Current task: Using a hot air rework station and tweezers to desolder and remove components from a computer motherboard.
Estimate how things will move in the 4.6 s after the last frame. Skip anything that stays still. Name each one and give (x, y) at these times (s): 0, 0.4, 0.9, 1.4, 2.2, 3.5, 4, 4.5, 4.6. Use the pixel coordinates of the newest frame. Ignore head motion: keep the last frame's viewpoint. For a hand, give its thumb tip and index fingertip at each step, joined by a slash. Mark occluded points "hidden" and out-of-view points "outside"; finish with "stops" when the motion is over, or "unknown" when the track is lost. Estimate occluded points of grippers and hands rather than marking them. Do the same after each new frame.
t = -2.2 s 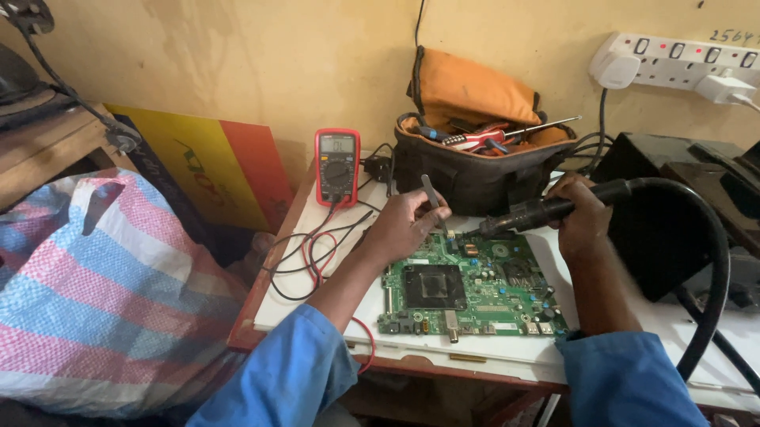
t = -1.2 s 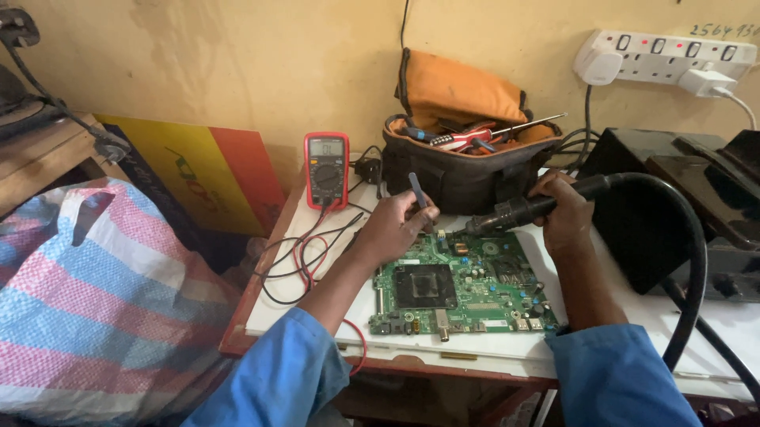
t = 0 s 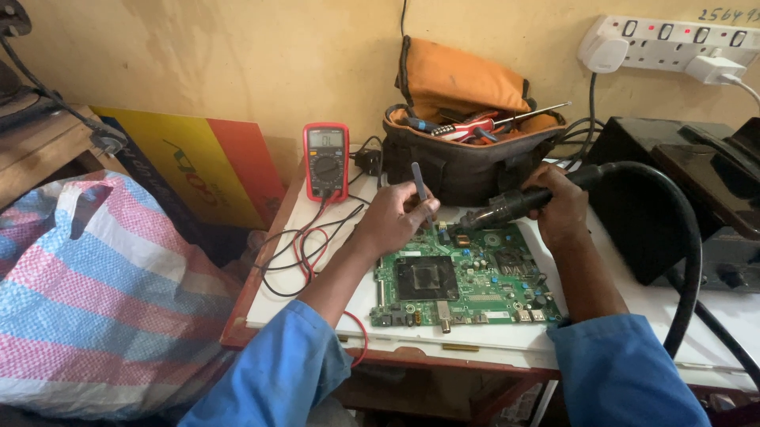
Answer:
right hand: (538, 174)/(536, 183) (536, 179)/(531, 185) (535, 175)/(526, 184) (530, 175)/(525, 183) (529, 179)/(527, 183) (523, 180)/(522, 187) stops

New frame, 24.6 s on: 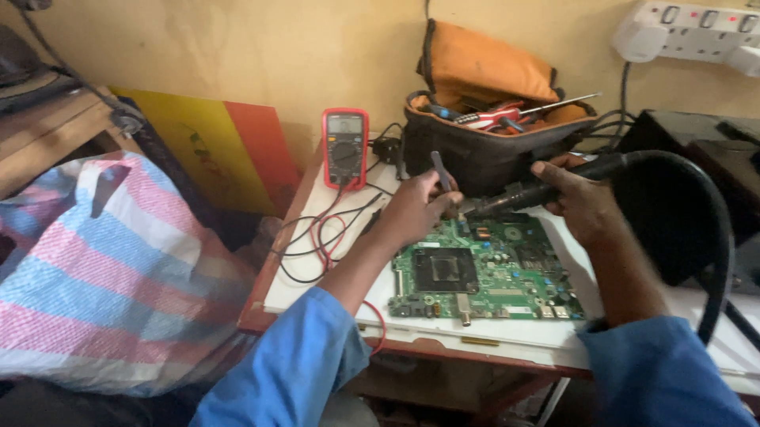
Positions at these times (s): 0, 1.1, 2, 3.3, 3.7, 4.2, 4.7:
left hand: (458, 196)/(456, 189) (461, 188)/(456, 193) (460, 195)/(462, 200) (470, 192)/(467, 196) (469, 195)/(465, 199) stops
right hand: (535, 168)/(542, 172) (549, 153)/(553, 154) (538, 159)/(545, 162) (537, 162)/(541, 162) (537, 163)/(541, 162) (536, 164)/(543, 165) (535, 170)/(539, 172)

